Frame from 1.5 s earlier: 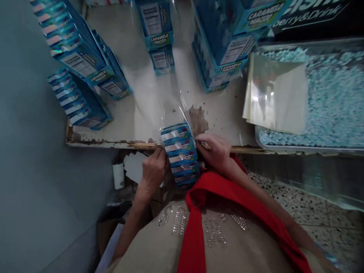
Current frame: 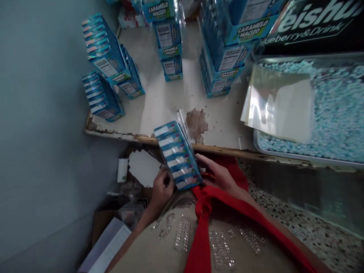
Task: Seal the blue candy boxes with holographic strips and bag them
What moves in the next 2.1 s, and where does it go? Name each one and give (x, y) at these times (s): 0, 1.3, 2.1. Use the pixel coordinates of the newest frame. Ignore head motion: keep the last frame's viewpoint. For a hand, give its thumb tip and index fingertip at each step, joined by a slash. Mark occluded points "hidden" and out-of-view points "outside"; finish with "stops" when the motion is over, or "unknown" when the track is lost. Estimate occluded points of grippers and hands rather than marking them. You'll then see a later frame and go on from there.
blue candy display box: (178, 155) (173, 128) (167, 130)
clear plastic bag: (176, 144) (170, 125) (164, 126)
left hand: (174, 174)/(176, 177) (162, 164)/(141, 138) (179, 151)/(163, 136)
right hand: (199, 178)/(197, 155) (185, 160)/(195, 131) (169, 153)/(178, 127)

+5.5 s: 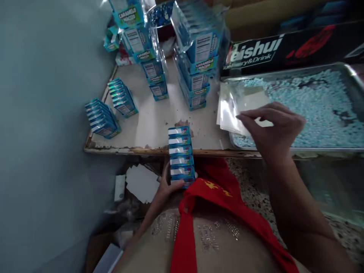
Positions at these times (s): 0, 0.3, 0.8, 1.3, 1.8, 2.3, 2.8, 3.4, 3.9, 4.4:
blue candy display box: (181, 156) (184, 159) (184, 161) (184, 161) (184, 161) (187, 159) (186, 161) (188, 160) (185, 162) (186, 163)
clear plastic bag: (242, 108) (154, 121) (166, 116) (177, 116) (173, 108) (168, 111) (167, 111) (169, 111) (177, 112) (179, 120)
left hand: (182, 180)/(174, 160) (173, 181)/(171, 164) (163, 124)/(165, 127) (169, 135)/(170, 135) (165, 127)/(167, 131) (162, 138)/(164, 133) (160, 143)/(161, 142) (164, 139)/(164, 144) (164, 145)/(166, 148) (166, 148)/(166, 151)
right hand: (238, 115)/(236, 117) (165, 116)/(168, 122) (172, 127)/(173, 127) (190, 131)/(191, 134) (186, 125)/(185, 128) (189, 139)/(184, 136) (189, 140)/(188, 142) (190, 139)/(189, 143) (193, 139)/(192, 141) unknown

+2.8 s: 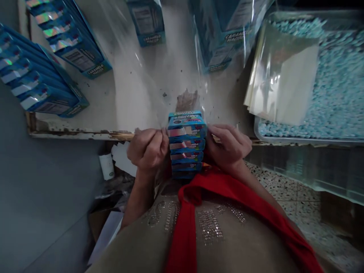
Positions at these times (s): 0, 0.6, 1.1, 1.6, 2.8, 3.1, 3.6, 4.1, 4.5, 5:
blue candy display box: (187, 146) (187, 143) (184, 146) (184, 145) (174, 122) (176, 127) (179, 135) (174, 134) stops
clear plastic bag: (173, 76) (174, 73) (187, 76) (185, 91) (177, 117) (175, 122) (173, 128) (172, 124) stops
left hand: (162, 134)/(164, 135) (163, 123)/(163, 130) (163, 131)/(164, 134) (165, 133)/(164, 136) (181, 172)/(167, 159) (190, 168)/(153, 137) (176, 169)/(160, 144) (171, 168)/(158, 143) (171, 168)/(157, 143) (174, 168)/(157, 143)

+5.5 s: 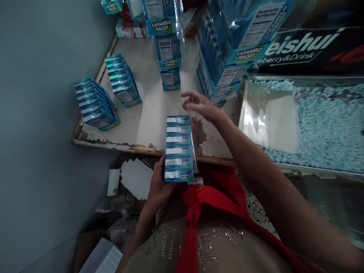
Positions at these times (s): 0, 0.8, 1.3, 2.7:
blue candy display box: (179, 149) (179, 149) (184, 140) (184, 142)
left hand: (180, 177)/(167, 154) (182, 178)/(167, 154) (187, 182)/(161, 149) (184, 171)/(173, 149)
right hand: (183, 98)/(182, 102) (179, 102)/(180, 100) (202, 177)/(202, 148) (192, 172)/(195, 144)

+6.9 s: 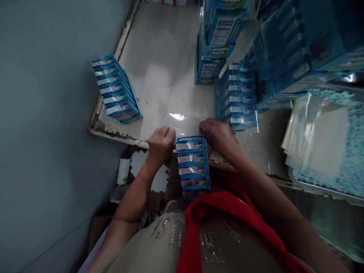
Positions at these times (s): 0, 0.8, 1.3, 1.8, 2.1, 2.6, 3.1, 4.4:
blue candy display box: (193, 167) (193, 167) (191, 163) (194, 165) (194, 164) (203, 165) (196, 164) (191, 143)
clear plastic bag: (182, 114) (188, 112) (183, 107) (187, 106) (191, 111) (195, 135) (197, 160) (195, 142)
left hand: (170, 130)/(172, 136) (176, 131)/(174, 137) (170, 142)/(169, 144) (174, 146)/(175, 150) (174, 147)/(174, 148) (190, 180)/(186, 183) (206, 204)/(202, 196) (192, 174)/(180, 154)
right hand: (204, 129)/(201, 132) (205, 134)/(203, 138) (208, 140)/(201, 141) (215, 153)/(210, 153) (214, 149)/(211, 150) (222, 178)/(220, 180) (220, 200)/(219, 176) (208, 180)/(209, 149)

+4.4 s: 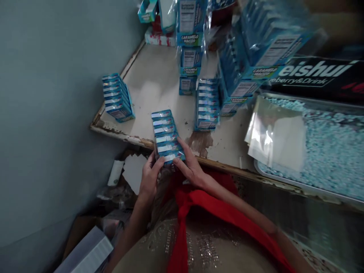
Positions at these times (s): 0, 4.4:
blue candy display box: (167, 137) (203, 92)
blue candy display box: (117, 97) (182, 158)
clear plastic bag: (167, 133) (203, 93)
left hand: (161, 157)/(159, 147) (166, 186)/(163, 155)
right hand: (175, 163)/(177, 139) (159, 123)/(159, 123)

